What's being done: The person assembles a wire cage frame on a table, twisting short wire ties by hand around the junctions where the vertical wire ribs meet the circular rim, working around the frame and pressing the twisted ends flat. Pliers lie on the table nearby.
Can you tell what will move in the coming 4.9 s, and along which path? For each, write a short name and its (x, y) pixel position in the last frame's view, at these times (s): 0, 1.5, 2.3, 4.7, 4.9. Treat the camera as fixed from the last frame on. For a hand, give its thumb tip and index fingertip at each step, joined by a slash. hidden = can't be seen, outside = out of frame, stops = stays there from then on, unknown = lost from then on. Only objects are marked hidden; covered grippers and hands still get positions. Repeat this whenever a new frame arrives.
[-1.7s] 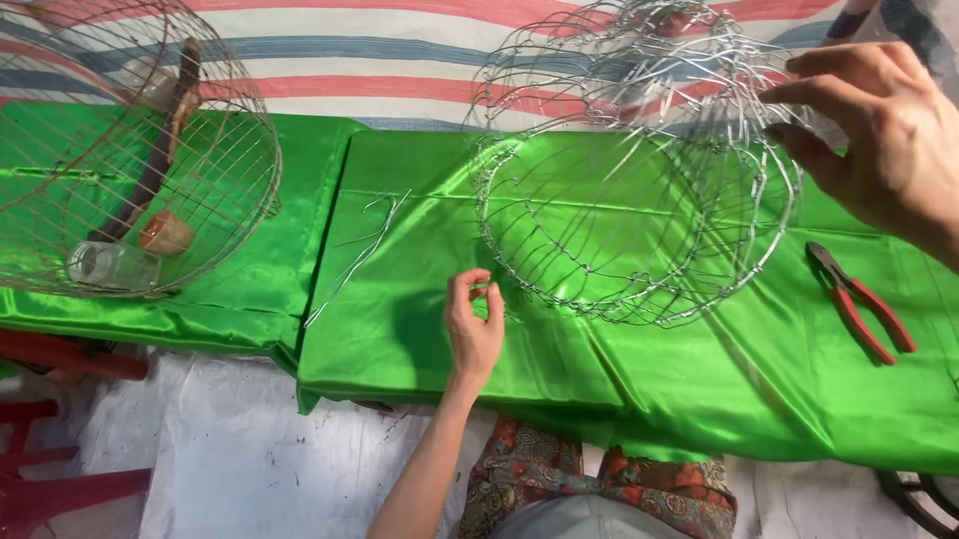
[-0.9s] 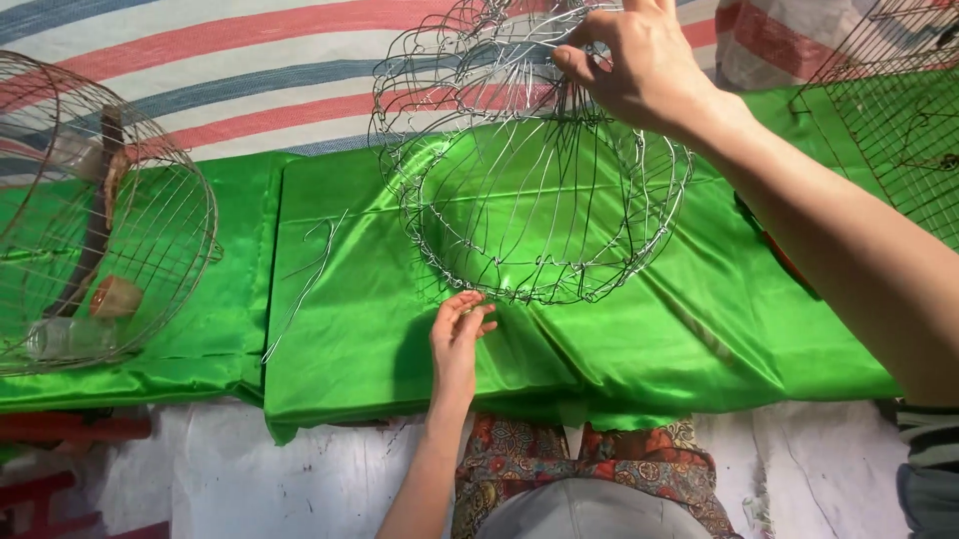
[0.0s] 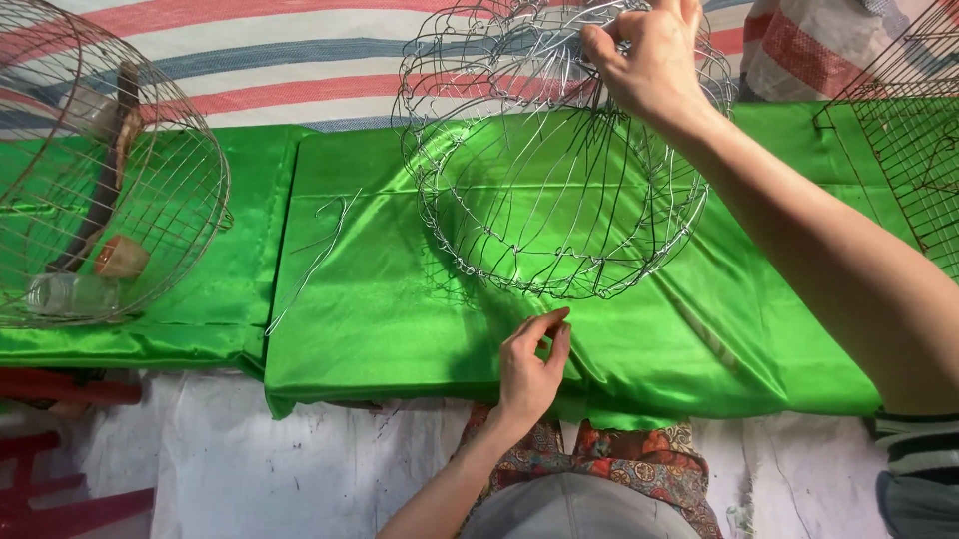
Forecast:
silver wire cage frame: (562, 138) (563, 136) (566, 137) (579, 157) (579, 157)
left hand: (567, 333)/(567, 310) (559, 298)/(580, 294) (563, 327)/(572, 312) (483, 327)/(489, 328) (583, 343)/(583, 327)
right hand: (580, 31)/(601, 60) (581, 31)/(597, 64) (571, 44)/(595, 62) (725, 40)/(726, 52) (746, 206)/(745, 233)

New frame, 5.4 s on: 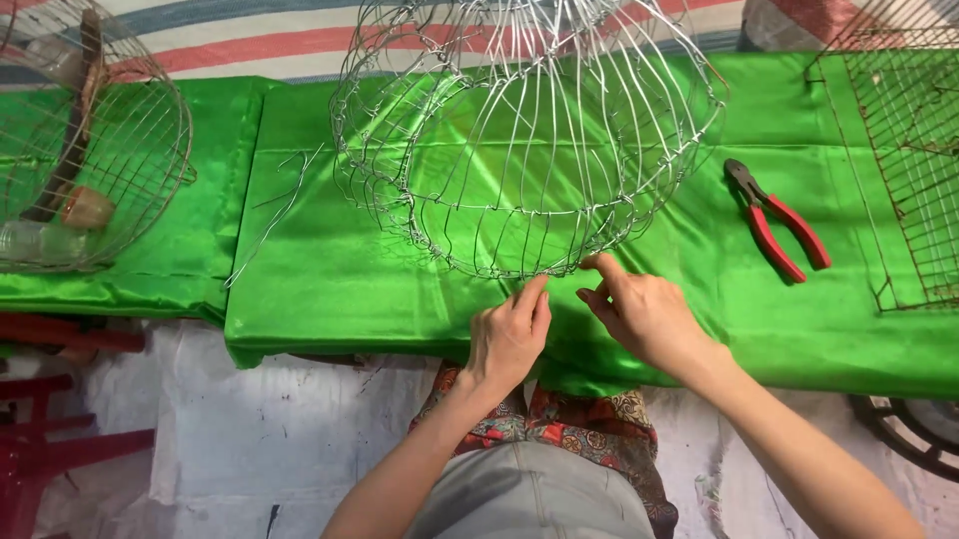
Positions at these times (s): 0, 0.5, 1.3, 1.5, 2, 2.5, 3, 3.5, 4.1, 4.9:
silver wire cage frame: (524, 120) (518, 122) (513, 118) (516, 118) (521, 121) (518, 121) (516, 121) (515, 119) (516, 118) (517, 99)
left hand: (542, 295)/(548, 279) (475, 288)/(473, 281) (489, 269)/(484, 260) (490, 270)/(485, 260) (488, 271)/(487, 260) (481, 269)/(485, 259) (488, 270)/(492, 263) (492, 271)/(490, 262) (497, 272)/(489, 261) (478, 263)/(514, 263)
right hand: (591, 296)/(589, 266) (581, 291)/(577, 269) (554, 221)/(553, 195) (559, 225)/(561, 205) (552, 223)/(545, 218) (545, 221)/(538, 222) (543, 218)/(536, 224) (538, 218)/(532, 222) (534, 210)/(534, 219) (532, 174)/(530, 178)

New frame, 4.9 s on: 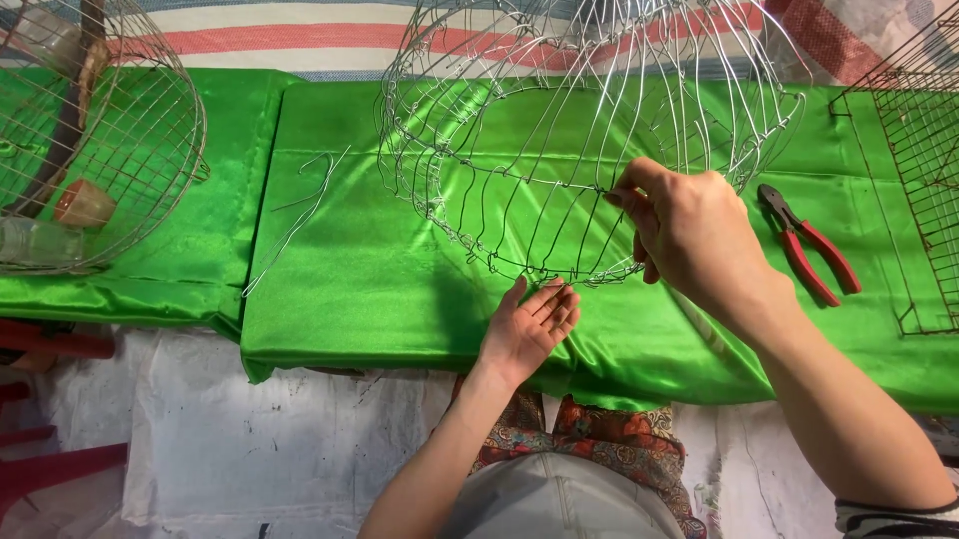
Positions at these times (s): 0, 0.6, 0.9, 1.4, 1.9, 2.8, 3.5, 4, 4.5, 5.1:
silver wire cage frame: (587, 114) (587, 114) (588, 113) (591, 113) (592, 120) (587, 126) (584, 122) (569, 99) (564, 99) (560, 115)
left hand: (523, 278)/(557, 279) (527, 277)/(548, 278) (528, 278)/(544, 281) (529, 282)/(540, 279) (528, 281)/(544, 282) (524, 282)/(542, 275) (523, 286)/(539, 277) (528, 277)/(526, 266) (519, 273)/(511, 265) (516, 278)/(515, 270)
right hand: (623, 197)/(617, 201) (625, 195)/(620, 203) (626, 197)/(621, 202) (625, 198)/(620, 204) (617, 215)/(612, 219) (635, 245)/(625, 231) (633, 217)/(626, 216) (600, 166)/(606, 175) (595, 189)/(595, 192) (587, 219)/(587, 216)

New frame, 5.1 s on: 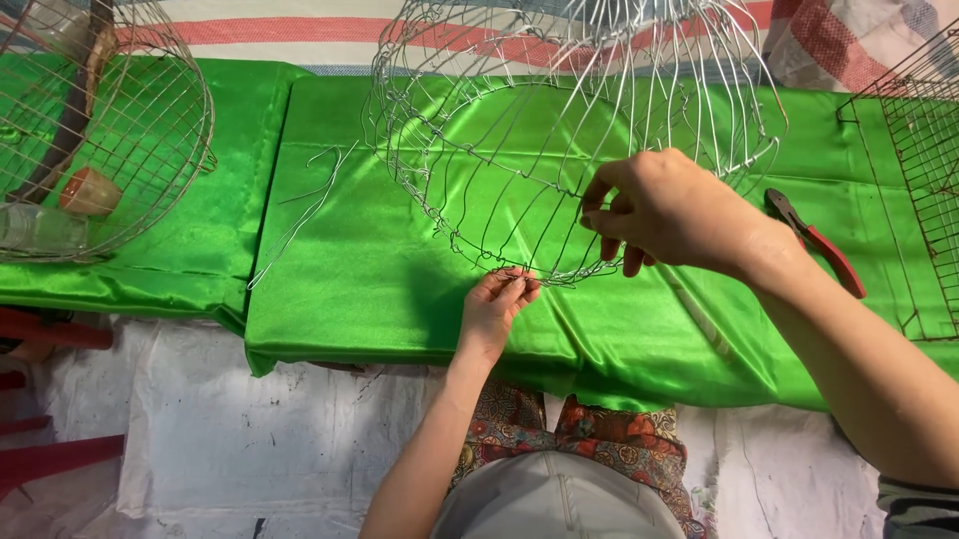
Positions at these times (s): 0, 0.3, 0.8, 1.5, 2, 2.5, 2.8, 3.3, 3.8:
right hand: (596, 223)/(595, 220) (608, 239)/(596, 223) (658, 232)/(652, 207) (632, 236)/(636, 212) (632, 246)/(636, 217) (624, 250)/(623, 220) (623, 236)/(621, 218) (614, 225)/(619, 213) (611, 226)/(616, 218)

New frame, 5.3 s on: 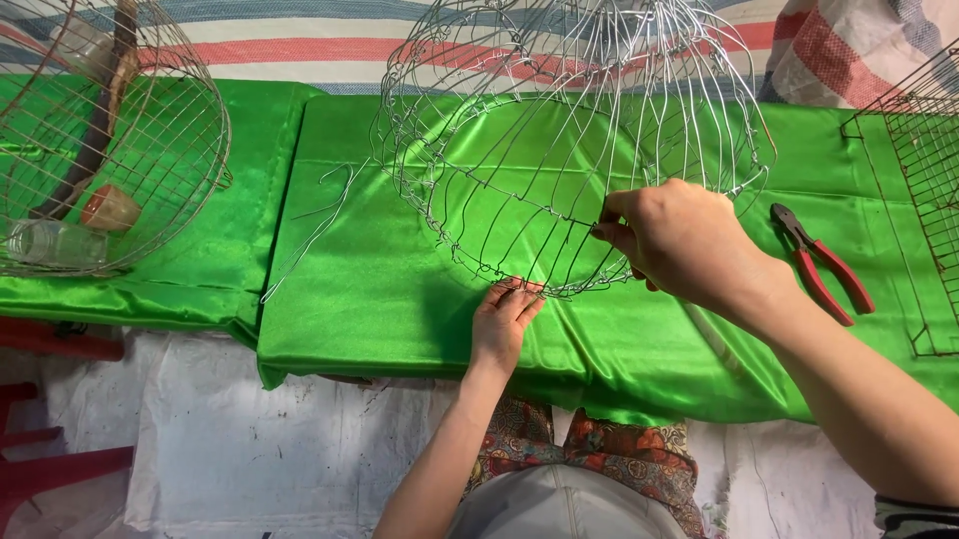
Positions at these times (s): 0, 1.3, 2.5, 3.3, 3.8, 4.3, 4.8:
left hand: (518, 289)/(517, 282) (515, 306)/(481, 289) (583, 269)/(567, 255) (570, 264)/(564, 255) (570, 267)/(566, 254) (554, 274)/(558, 253) (550, 273)/(559, 245)
right hand: (610, 228)/(613, 235) (605, 255)/(603, 247) (624, 263)/(627, 253) (623, 257)/(627, 261) (617, 259)/(614, 257) stops

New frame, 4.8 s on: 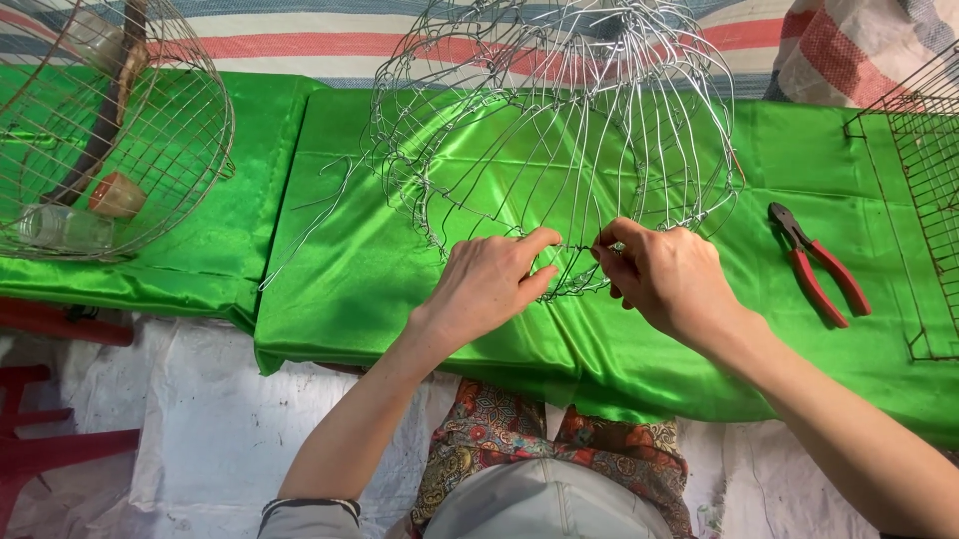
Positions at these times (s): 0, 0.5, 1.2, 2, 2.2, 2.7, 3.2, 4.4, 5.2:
silver wire cage frame: (554, 144) (550, 146) (547, 133) (549, 123) (551, 124) (547, 123) (541, 134) (553, 135) (553, 125)
left hand: (544, 269)/(553, 241) (473, 292)/(471, 280) (459, 203)/(468, 187) (458, 202)/(467, 193) (460, 205)/(468, 194) (458, 206)/(464, 196) (456, 280)/(446, 261) (465, 282)/(459, 258) (439, 269)/(428, 252)
right hand: (604, 256)/(604, 252) (612, 243)/(604, 228) (551, 217)/(550, 216) (509, 190)/(495, 179) (508, 200)/(497, 179) (497, 206)/(493, 182) (500, 204)/(487, 180) (503, 187)/(487, 156) (513, 180)/(486, 144)

